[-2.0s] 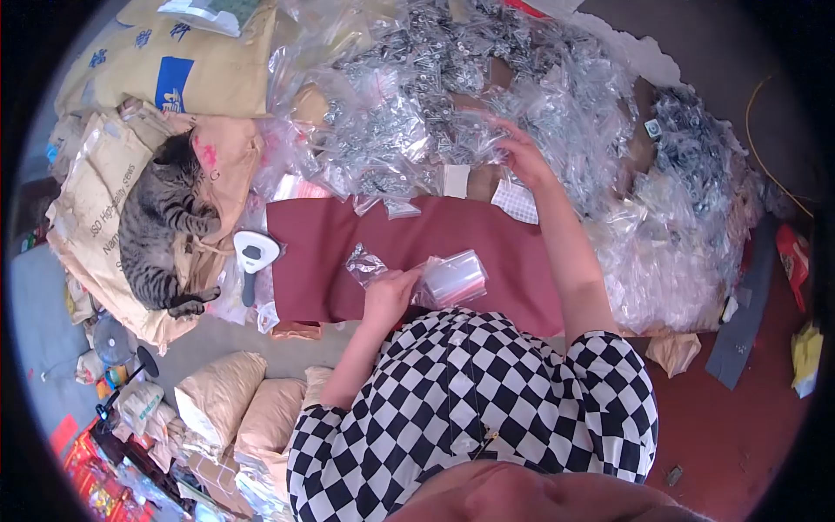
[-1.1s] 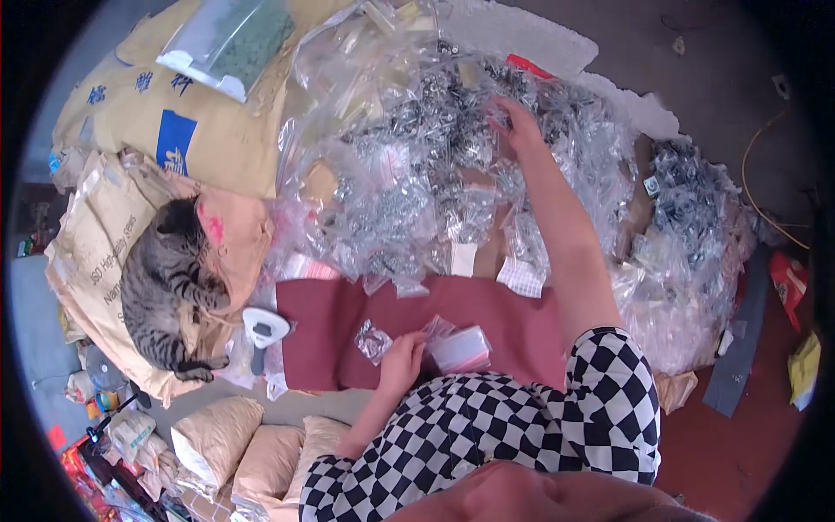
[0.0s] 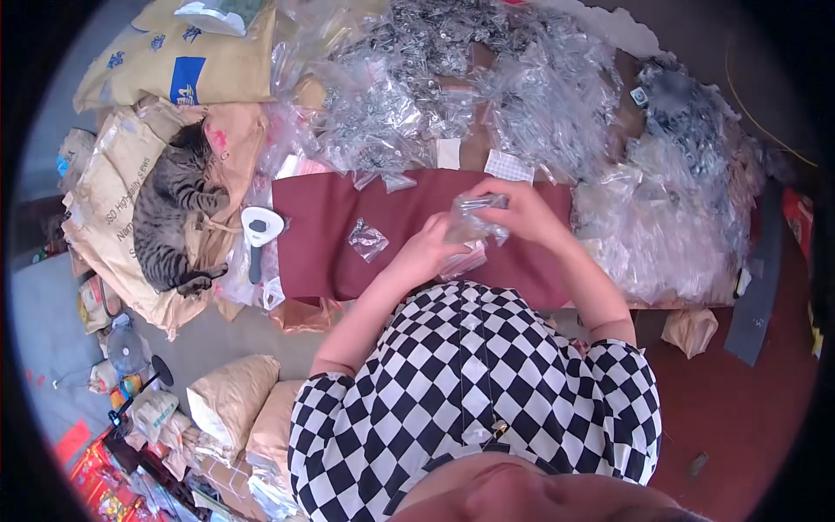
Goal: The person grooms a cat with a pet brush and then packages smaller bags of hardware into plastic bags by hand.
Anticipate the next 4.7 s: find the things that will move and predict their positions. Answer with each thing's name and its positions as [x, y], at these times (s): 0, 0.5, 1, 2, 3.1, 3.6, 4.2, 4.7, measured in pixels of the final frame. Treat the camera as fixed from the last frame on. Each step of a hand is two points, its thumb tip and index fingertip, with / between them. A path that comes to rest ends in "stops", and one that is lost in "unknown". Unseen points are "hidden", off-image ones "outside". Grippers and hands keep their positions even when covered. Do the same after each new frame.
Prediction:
clear zip bag: [459, 230] [458, 263] [462, 260] [511, 260] [690, 221] hidden hidden hidden
bunch of small hardware packets: [483, 214] [465, 250] [466, 265] [514, 265] [690, 221] hidden hidden hidden
clear zip bag: hidden hidden hidden hidden hidden [459, 236] [436, 238] [441, 237]
bunch of small hardware packets: hidden hidden hidden hidden hidden hidden [471, 118] [444, 131]
left hand: [453, 256]/[466, 252] [457, 276]/[467, 272] [446, 283]/[463, 282] [466, 275]/[482, 275] [451, 267]/[453, 258] [456, 250]/[445, 251] [420, 242]/[428, 232] [422, 243]/[431, 235]
right hand: [481, 217]/[473, 200] [487, 264]/[477, 243] [481, 272]/[480, 236] [525, 305]/[516, 295] [681, 220]/[691, 226] [522, 147]/[519, 135] [473, 117]/[474, 110] [445, 134]/[447, 123]

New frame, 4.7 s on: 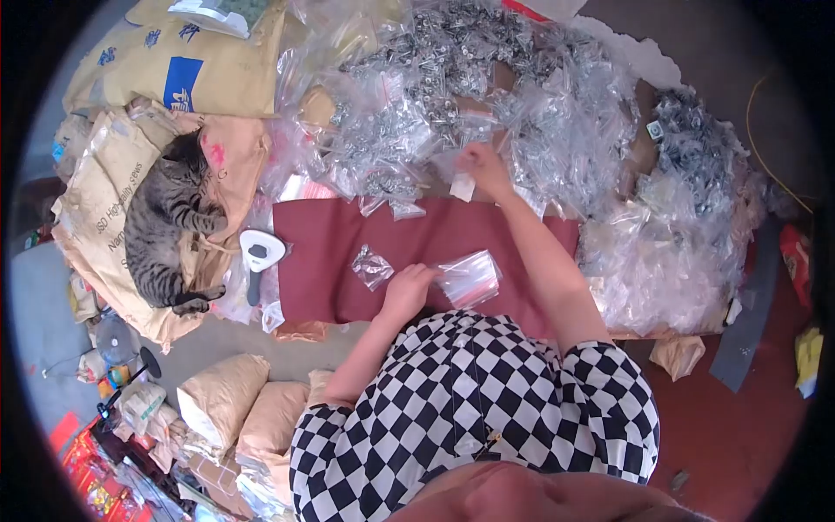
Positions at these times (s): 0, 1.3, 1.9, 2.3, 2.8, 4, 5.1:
clear zip bag: [449, 275] [436, 268] [415, 264] [402, 262] [407, 273] [462, 305] [745, 251]
bunch of small hardware packets: [459, 161] [375, 55] [503, 247] [505, 238] [507, 230] [467, 303] [745, 251]
left hand: [429, 280]/[439, 273] [422, 266]/[431, 258] [408, 260]/[394, 258] [394, 268]/[391, 265] [395, 284]/[394, 256] [458, 318]/[468, 314] [459, 305]/[477, 281]
right hand: [459, 164]/[463, 151] [357, 41]/[365, 40] [508, 257]/[500, 241] [507, 239]/[511, 217] [510, 226]/[510, 219] [482, 314]/[473, 293] [743, 252]/[740, 249]

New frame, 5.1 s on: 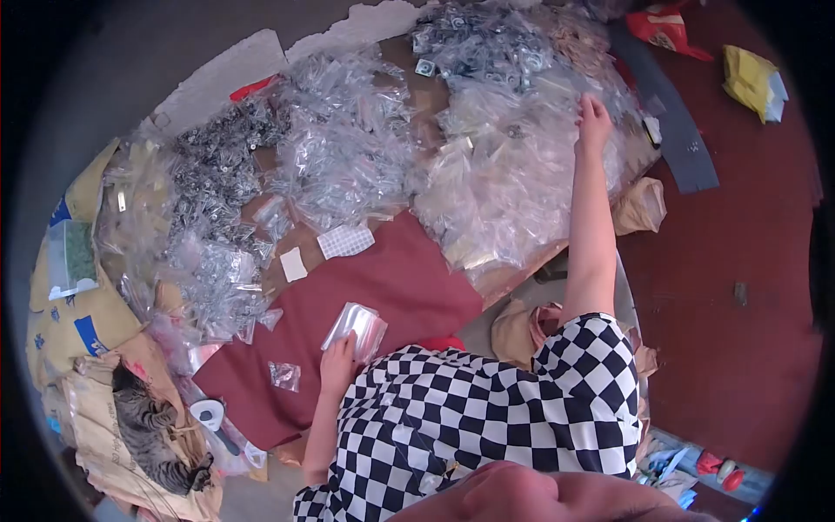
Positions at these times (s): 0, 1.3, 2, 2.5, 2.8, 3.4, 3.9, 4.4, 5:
clear zip bag: hidden [302, 363] [285, 351] [280, 315] [291, 347] [279, 341] [268, 326] [302, 362] [298, 374]
bunch of small hardware packets: hidden [286, 238] [259, 243] [253, 221] [260, 206] [168, 223] [278, 318] [303, 360] [299, 376]
left hand: [353, 361]/[350, 334] [296, 360]/[294, 361] [281, 357]/[272, 360] [290, 352]/[278, 333] [291, 355]/[279, 338] [279, 355]/[275, 345] [279, 344]/[278, 335] [319, 373]/[321, 366] [315, 383]/[318, 378]
right hand: [584, 95]/[580, 94] [298, 240]/[291, 230] [265, 252]/[262, 230] [252, 235]/[248, 223] [259, 213]/[253, 201] [164, 234]/[169, 221] [284, 311]/[272, 306] [308, 361]/[294, 355] [320, 370]/[297, 364]

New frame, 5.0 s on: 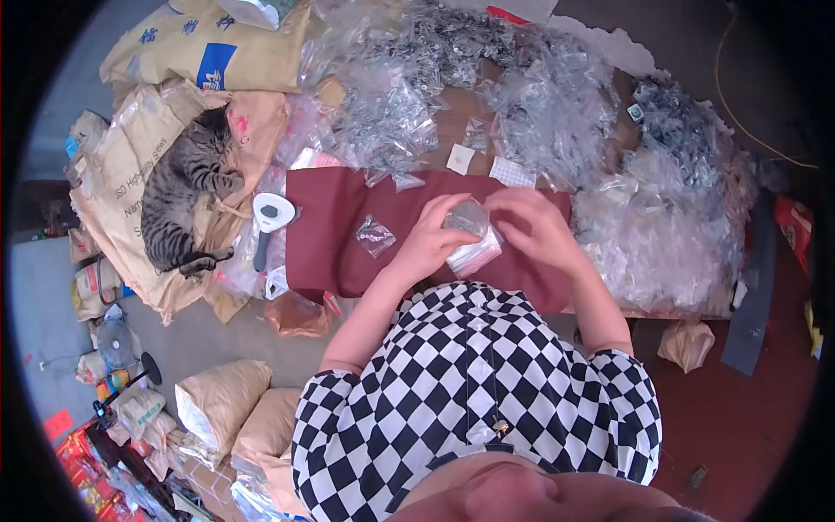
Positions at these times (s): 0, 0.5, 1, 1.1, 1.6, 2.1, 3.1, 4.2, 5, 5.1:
clear zip bag: [467, 221] [537, 227] [709, 210] hidden hidden hidden hidden hidden hidden hidden
bunch of small hardware packets: [467, 223] [537, 227] [709, 210] hidden hidden hidden hidden hidden hidden hidden
clear zip bag: hidden hidden hidden hidden [472, 238] [457, 238] [453, 224] [424, 216] [408, 174] [419, 165]
bunch of small hardware packets: hidden hidden hidden hidden [484, 127] [450, 170] [451, 80] [395, 29] [508, 127] [502, 124]
left hand: [464, 244]/[477, 239] [455, 213]/[462, 193] [457, 260]/[466, 251] [455, 258]/[462, 249] [462, 253]/[455, 252] [431, 248]/[441, 239] [437, 221]/[442, 219] [425, 205]/[418, 211] [395, 191]/[399, 180] [402, 200]/[402, 174]
right hand: [504, 228]/[492, 205] [547, 218]/[549, 215] [706, 214]/[709, 213] [683, 224]/[686, 229] [496, 148]/[492, 129] [445, 167]/[437, 160] [450, 93]/[447, 73] [386, 35]/[399, 13] [509, 124]/[504, 124] [497, 124]/[495, 123]

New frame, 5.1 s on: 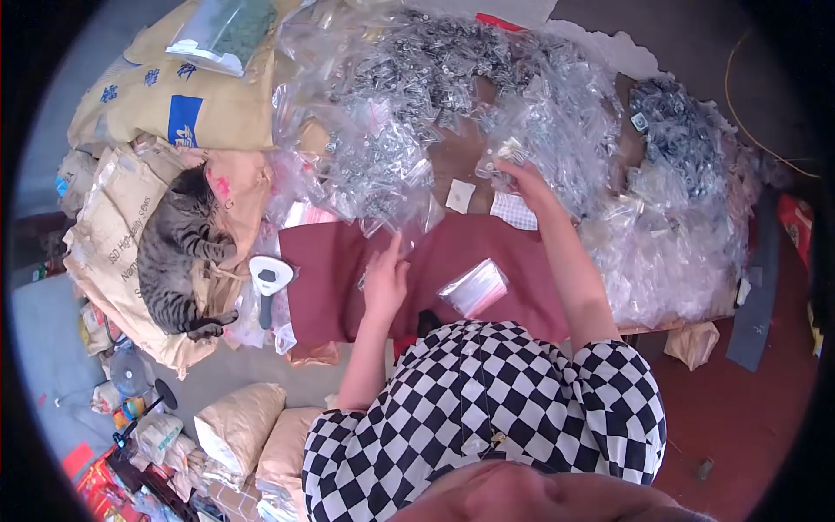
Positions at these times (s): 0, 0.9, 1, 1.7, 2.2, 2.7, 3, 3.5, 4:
clear zip bag: [416, 222] [436, 240] [451, 253] [471, 301] [464, 301] [489, 299] [516, 300] [704, 229] hidden
bunch of small hardware packets: [502, 161] [463, 195] [463, 222] [473, 296] [464, 301] [489, 299] [516, 300] [704, 229] hidden
left hand: [401, 261]/[398, 235] [428, 249]/[435, 241] [447, 265]/[456, 258] [464, 313]/[479, 309] [462, 317]/[476, 313] [477, 319]/[492, 317] [485, 296]/[498, 288] [462, 307]/[474, 292] [467, 310]/[453, 306]
right hand: [497, 163]/[494, 157] [465, 201]/[457, 192] [469, 229]/[458, 219] [488, 309]/[488, 295] [489, 312]/[477, 284] [507, 323]/[501, 309] [536, 296]/[532, 292] [702, 227]/[698, 225] [585, 184]/[587, 162]

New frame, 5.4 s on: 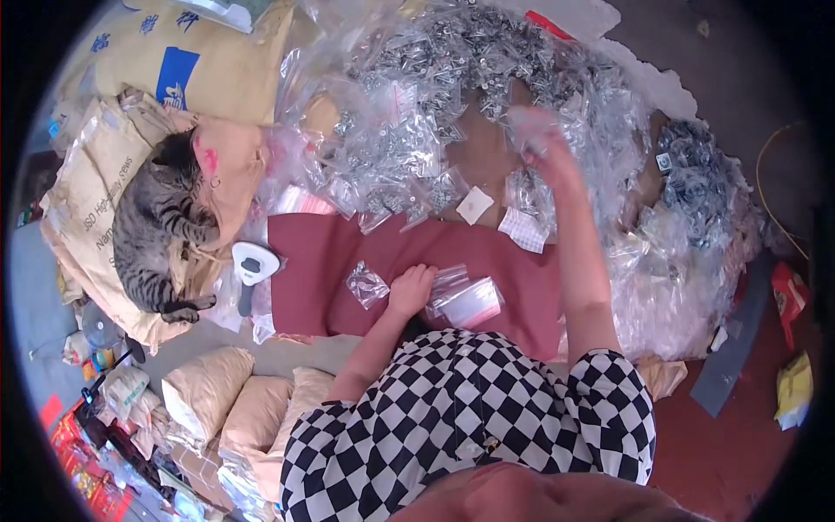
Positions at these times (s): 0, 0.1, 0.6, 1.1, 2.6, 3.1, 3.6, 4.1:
clear zip bag: [447, 281] [447, 281] [448, 279] [448, 280] [404, 321] [435, 321] [465, 345] [473, 353]
bunch of small hardware packets: [528, 130] [476, 170] [468, 119] [416, 11] [510, 288] [491, 297] [468, 343] [473, 353]
left hand: [430, 279]/[433, 270] [429, 279]/[433, 270] [430, 281]/[433, 271] [430, 283]/[433, 273] [382, 323]/[378, 320] [426, 325]/[438, 310] [465, 364]/[480, 363] [468, 379]/[482, 378]
right hand: [537, 120]/[536, 110] [472, 172]/[478, 149] [480, 122]/[465, 101] [412, 25]/[404, 16] [529, 279]/[528, 263] [520, 293]/[519, 276] [477, 337]/[476, 326] [480, 361]/[477, 348]

